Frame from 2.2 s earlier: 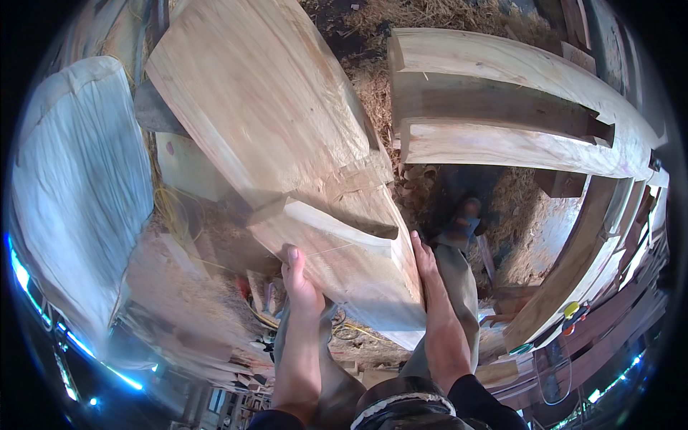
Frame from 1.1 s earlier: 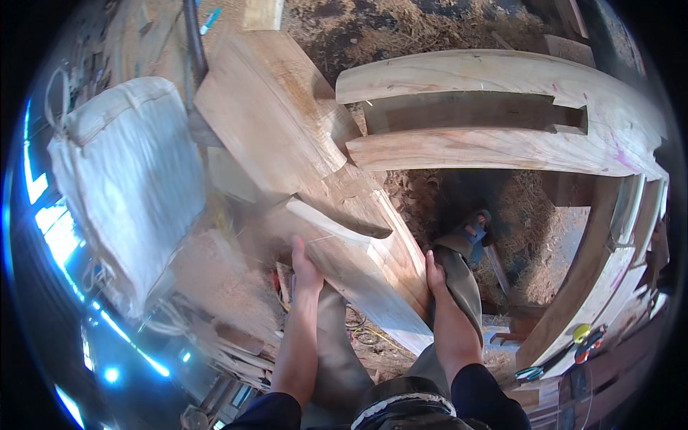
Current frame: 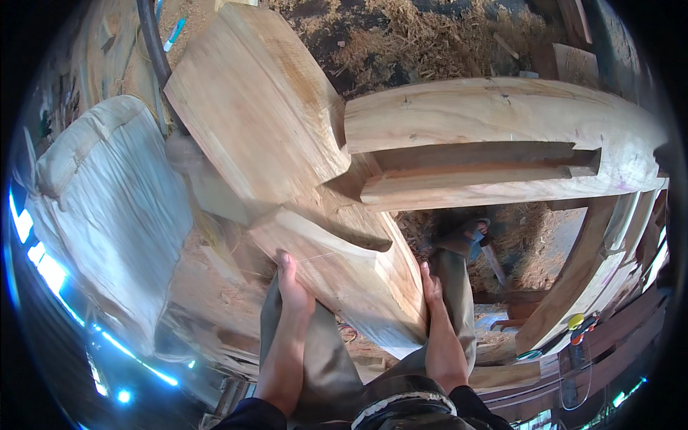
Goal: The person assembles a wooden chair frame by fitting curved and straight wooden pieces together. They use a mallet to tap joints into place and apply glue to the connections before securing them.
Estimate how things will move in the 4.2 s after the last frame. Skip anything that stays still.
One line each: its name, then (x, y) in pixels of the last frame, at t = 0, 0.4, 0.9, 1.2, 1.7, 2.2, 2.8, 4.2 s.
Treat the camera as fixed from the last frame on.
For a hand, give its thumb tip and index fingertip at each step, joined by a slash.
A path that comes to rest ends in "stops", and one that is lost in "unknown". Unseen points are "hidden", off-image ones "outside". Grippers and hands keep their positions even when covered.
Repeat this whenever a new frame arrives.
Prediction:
large notched wooden plank: (304, 204) (288, 184) (286, 172) (284, 172) (290, 174) (292, 169) (299, 164) (362, 159)
left hand: (280, 255)/(289, 237) (265, 229)/(271, 210) (264, 218)/(270, 198) (258, 214)/(268, 197) (271, 220)/(278, 200) (237, 218)/(278, 194) unknown
right hand: (423, 262)/(420, 276) (414, 258)/(411, 266) (406, 253)/(402, 258) (397, 266)/(401, 257) (412, 255)/(403, 262) (410, 254)/(403, 264) (426, 250)/(412, 257) (574, 120)/(579, 101)

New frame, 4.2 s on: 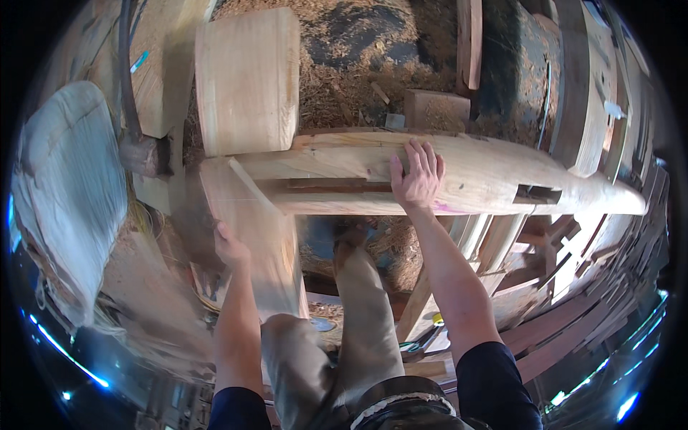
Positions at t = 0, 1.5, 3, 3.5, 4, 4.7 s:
large notched wooden plank: (245, 177) (253, 174) (283, 174) (319, 208) (309, 219) (387, 183)
left hand: (220, 222)/(220, 221) (237, 222)/(237, 225) (260, 251)/(258, 257) (252, 252)/(256, 254) (241, 252)/(242, 257) (338, 237)/(344, 247)
right hand: (396, 158)/(408, 143) (211, 97)/(210, 77) (229, 107)/(229, 84) unknown

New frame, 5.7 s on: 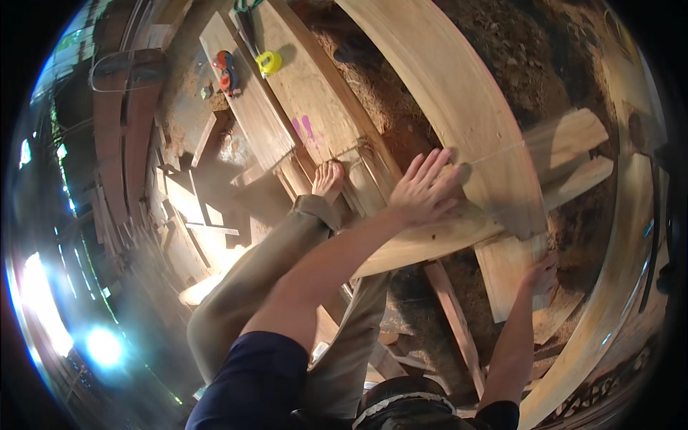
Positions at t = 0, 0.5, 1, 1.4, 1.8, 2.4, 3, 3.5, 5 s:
large notched wooden plank: (500, 177) (507, 180) (505, 182) (498, 179) (502, 190) (496, 192) (504, 191) (490, 185) (497, 173)
long-handled wooden mallet: hidden hidden hidden hidden hidden hidden hidden (666, 176) (625, 165)
left hand: (459, 191)/(460, 153) (393, 184)/(397, 173) (385, 203)/(393, 180) (369, 237)/(377, 206) (444, 290)/(454, 255) (536, 189)/(529, 177) (528, 186)/(538, 159) (509, 163)/(492, 135) (523, 154)/(513, 134)
right hand: (553, 253)/(553, 257) (557, 253)/(556, 255) (553, 253)/(553, 253) (549, 251)/(550, 253) (544, 247)/(545, 251) (542, 255)/(538, 257) (545, 272)/(541, 274) (540, 276)/(535, 277) (579, 199)/(586, 187)

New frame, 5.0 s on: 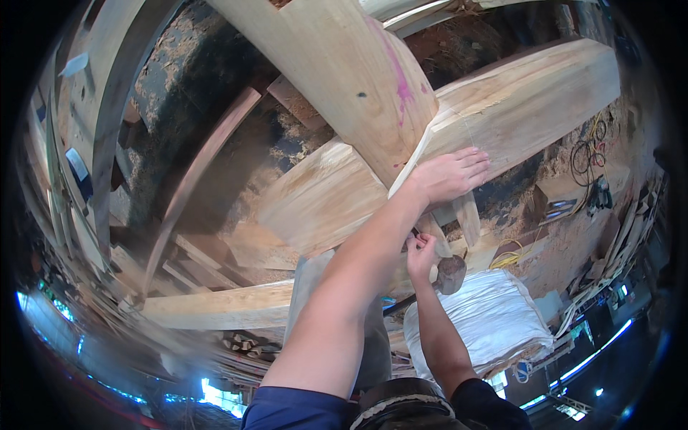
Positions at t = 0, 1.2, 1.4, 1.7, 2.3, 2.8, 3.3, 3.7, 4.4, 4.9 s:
long-handled wooden mallet: (439, 263) (414, 277) (420, 279) (441, 290) (500, 301) (488, 337) (475, 372) (519, 314) (463, 378) (517, 285)
left hand: (469, 181)/(483, 170) (372, 230)/(385, 211) (345, 295)/(344, 280) (342, 310)/(332, 298) (430, 387)/(420, 374) (438, 410)/(433, 409) (465, 418)/(458, 419) (459, 404)/(452, 401) (463, 418)/(457, 421) (470, 396)/(463, 394)
right hand: (412, 233)/(420, 235) (395, 290)/(392, 291) (402, 293)/(398, 293) (434, 305)/(431, 306) (471, 293)/(464, 299) (470, 322)/(460, 326) (487, 375)/(482, 374) (495, 286)/(483, 287) (474, 390)/(467, 388) (492, 277)/(484, 279)

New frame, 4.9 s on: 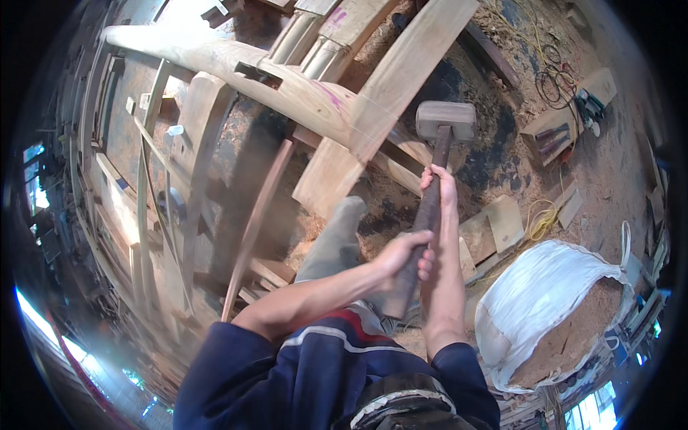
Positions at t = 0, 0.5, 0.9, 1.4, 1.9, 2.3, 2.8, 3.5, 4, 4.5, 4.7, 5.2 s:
long-handled wooden mallet: (441, 153) (491, 289) (418, 291) (403, 272) (445, 313) (372, 246) (457, 332) (373, 254) (457, 334) (363, 249) (379, 269) (460, 332)
left hand: (432, 239)/(431, 245) (481, 345)/(476, 349) (401, 318)/(394, 325) (415, 340)/(414, 345) (412, 326)/(409, 332) (379, 319)/(375, 318) (437, 359)/(433, 364) (386, 317)/(385, 321) (431, 354)/(427, 358) (362, 309)/(358, 307) (392, 334)/(389, 332) (432, 348)/(427, 351)
right hand: (432, 165)/(427, 170) (491, 280)/(485, 283) (431, 277)/(423, 280) (408, 270)/(401, 277) (449, 300)/(443, 303) (371, 252)/(366, 258) (460, 320)/(455, 324) (372, 256)/(369, 264) (459, 322)/(454, 325) (363, 243)/(358, 252) (379, 266)/(374, 275) (461, 318)/(454, 321)

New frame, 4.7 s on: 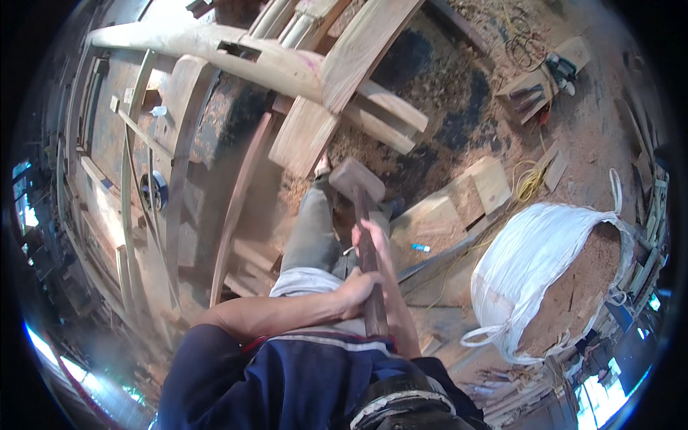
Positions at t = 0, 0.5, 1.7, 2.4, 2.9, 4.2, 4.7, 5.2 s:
long-handled wooden mallet: (362, 213) (459, 279) (450, 279) (385, 206) (340, 205) (328, 193) (380, 184) (394, 193)
left hand: (383, 277)/(380, 277) (431, 295)/(426, 299) (416, 280)/(410, 288) (359, 257)/(359, 264) (334, 258)/(336, 266) (332, 236)/(338, 247) (299, 124)/(290, 123) (311, 119)/(300, 119)
right hand: (363, 218)/(358, 227) (458, 269)/(451, 272) (445, 265)/(438, 267) (369, 213)/(363, 221) (328, 209)/(323, 220) (332, 202)/(329, 214) (386, 201)/(379, 205) (386, 242)/(395, 248)

